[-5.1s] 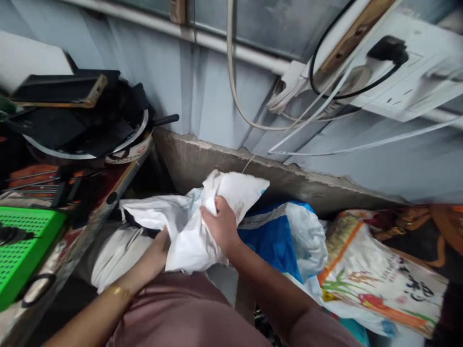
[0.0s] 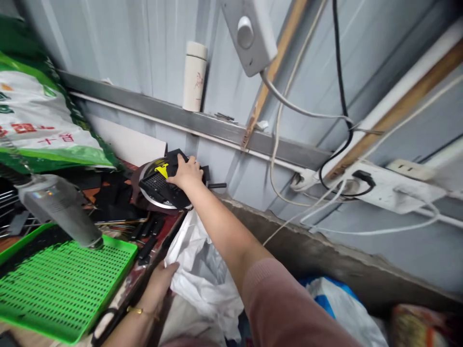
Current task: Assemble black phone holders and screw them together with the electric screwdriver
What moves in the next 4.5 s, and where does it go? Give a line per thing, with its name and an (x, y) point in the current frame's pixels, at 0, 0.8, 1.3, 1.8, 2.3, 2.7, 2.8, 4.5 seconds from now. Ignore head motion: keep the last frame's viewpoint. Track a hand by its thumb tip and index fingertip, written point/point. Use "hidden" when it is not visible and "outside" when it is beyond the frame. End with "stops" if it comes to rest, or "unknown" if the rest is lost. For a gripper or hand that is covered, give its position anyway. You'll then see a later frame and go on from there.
white woven sack: (205, 275) (208, 269) (211, 269) (211, 270) (211, 272) (207, 266) stops
stack of black plastic plates: (177, 166) (177, 167) (189, 168) (213, 174) (212, 262) hidden hidden hidden
black plastic cover plate: (177, 197) (177, 197) (177, 197) (177, 197) (177, 197) (197, 203) (207, 218) hidden
few black plastic plates: (197, 176) (197, 176) (197, 176) (197, 176) (197, 176) (197, 176) (197, 176) (204, 194)
right hand: (167, 180)/(180, 156) (177, 176)/(179, 156) (188, 171)/(192, 150) (211, 187)/(216, 167) (200, 226)/(198, 212) (201, 218)/(200, 198) (211, 231)/(207, 211) (208, 192)/(203, 187)

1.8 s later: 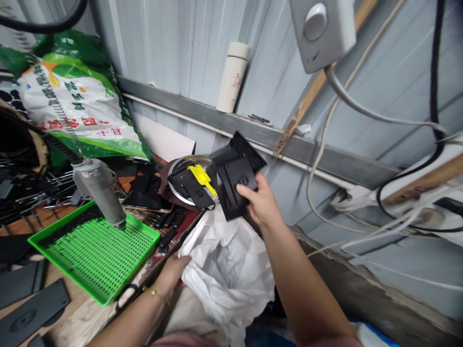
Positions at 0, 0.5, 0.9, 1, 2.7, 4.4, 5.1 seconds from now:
white woven sack: (224, 274) (223, 275) (220, 268) (222, 271) (223, 269) (235, 260) (254, 281)
stack of black plastic plates: (237, 175) (225, 265) hidden hidden hidden hidden hidden
black plastic cover plate: (200, 196) (200, 196) (219, 203) (227, 220) hidden hidden hidden
few black plastic plates: (221, 176) (221, 176) (221, 176) (221, 176) (227, 195) hidden hidden
right hand: (234, 188)/(242, 169) (218, 226)/(217, 212) (221, 219)/(221, 198) (230, 234)/(228, 213) (230, 193)/(226, 188) (250, 244)/(251, 242) (264, 255)/(262, 248)

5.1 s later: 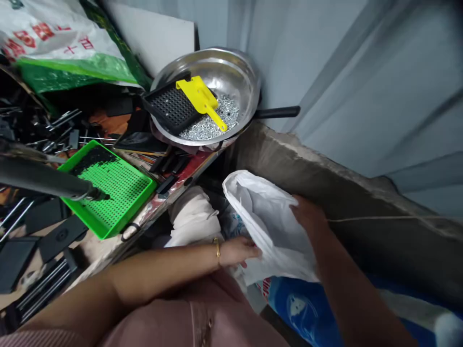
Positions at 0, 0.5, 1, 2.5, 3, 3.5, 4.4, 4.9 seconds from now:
white woven sack: (271, 229) (292, 231) (272, 240) (170, 271) stops
black phone holder body with metal rods: (47, 287) (47, 287) (47, 287) (45, 302) (60, 296) (57, 295) (21, 308) (23, 321)
left hand: (265, 254)/(264, 254) (247, 247)/(251, 240) (166, 277)/(170, 266) outside (44, 332)/(12, 311) (23, 342)/(4, 313) outside outside
right hand: (293, 204)/(294, 196) (254, 219)/(248, 206) (246, 197)/(247, 196) (92, 238)/(75, 230) (87, 236)/(72, 221) (73, 290)/(60, 273) (43, 330)/(28, 288) outside/(26, 307)

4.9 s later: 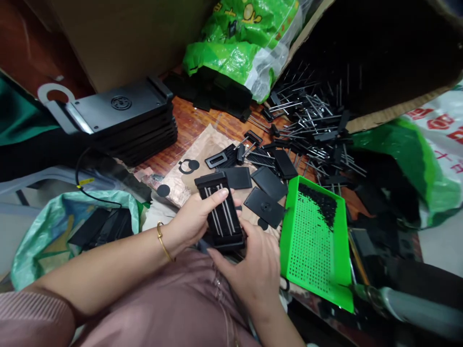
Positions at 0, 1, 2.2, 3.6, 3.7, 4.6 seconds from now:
black holder back cover with round mount: (264, 207) (264, 207) (260, 205) (276, 219) (272, 223) (222, 240)
left hand: (229, 190)/(232, 193) (223, 188)/(238, 194) (205, 204)/(201, 181) (185, 215)/(191, 196) (186, 210)/(190, 196) (212, 260)/(232, 222)
right hand: (211, 245)/(238, 220) (213, 243)/(239, 219) (267, 217)/(272, 206) (284, 242)/(274, 218) (269, 246)/(273, 218) (225, 261)/(239, 232)

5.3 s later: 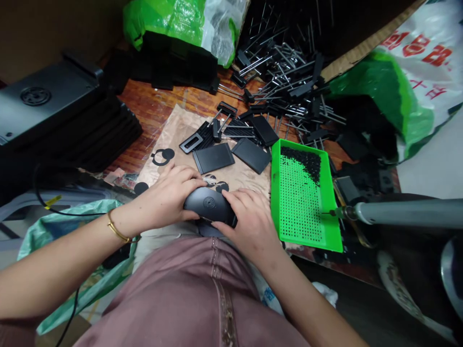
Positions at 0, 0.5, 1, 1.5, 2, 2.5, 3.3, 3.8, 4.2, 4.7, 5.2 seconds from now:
black phone holder body with metal rods: (210, 208) (210, 208) (216, 206) (216, 205) (217, 206) (216, 205) (217, 218) (230, 199) (230, 208) (230, 209) (222, 211)
black holder back cover with round mount: (210, 203) (210, 203) (216, 200) (217, 200) (218, 202) (218, 202) (219, 215) (232, 200) (232, 206) (231, 206) (223, 207)
left hand: (201, 214)/(208, 187) (201, 215)/(208, 187) (208, 214)/(212, 186) (210, 216)/(214, 185) (207, 225)/(215, 190) (190, 217)/(210, 206) (209, 219)/(212, 214) (224, 210)/(224, 182) (221, 211)/(226, 204) stops
right hand: (215, 221)/(222, 193) (215, 222)/(222, 193) (224, 217)/(226, 192) (225, 217)/(228, 193) (225, 225)/(231, 196) (236, 229)/(225, 212) (228, 220)/(226, 216) (236, 208)/(231, 203) (244, 215)/(244, 202) (238, 213)/(239, 208) (222, 211)/(229, 209)

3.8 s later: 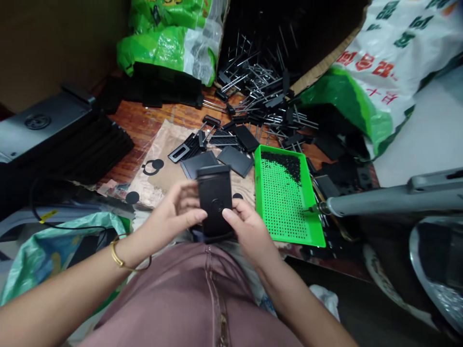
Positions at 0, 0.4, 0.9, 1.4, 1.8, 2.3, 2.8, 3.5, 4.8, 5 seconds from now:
black phone holder body with metal rods: (215, 202) (217, 211) (217, 212) (210, 213) (223, 214) (223, 192) (211, 208) (216, 209) (218, 198) (236, 215)
black holder back cover with round mount: (215, 202) (217, 209) (217, 209) (210, 211) (223, 212) (223, 194) (211, 205) (216, 206) (218, 198) (237, 214)
grey electric screwdriver: (402, 198) (402, 198) (402, 198) (402, 198) (402, 198) (402, 198) (402, 198) (402, 198) (402, 198) (461, 206)
left hand: (206, 211)/(207, 187) (207, 214)/(212, 208) (210, 214)/(214, 209) (208, 213)/(214, 209) (209, 214)/(213, 209) (210, 200)/(209, 197) (210, 210)/(214, 204) (209, 208)/(212, 203) (219, 184)/(234, 181) (241, 197)/(253, 202)
right hand: (220, 209)/(216, 206) (228, 217)/(228, 204) (223, 214)/(224, 211) (207, 214)/(215, 212) (231, 218)/(231, 211) (235, 203)/(241, 182) (221, 211)/(220, 206) (228, 212)/(229, 208) unknown

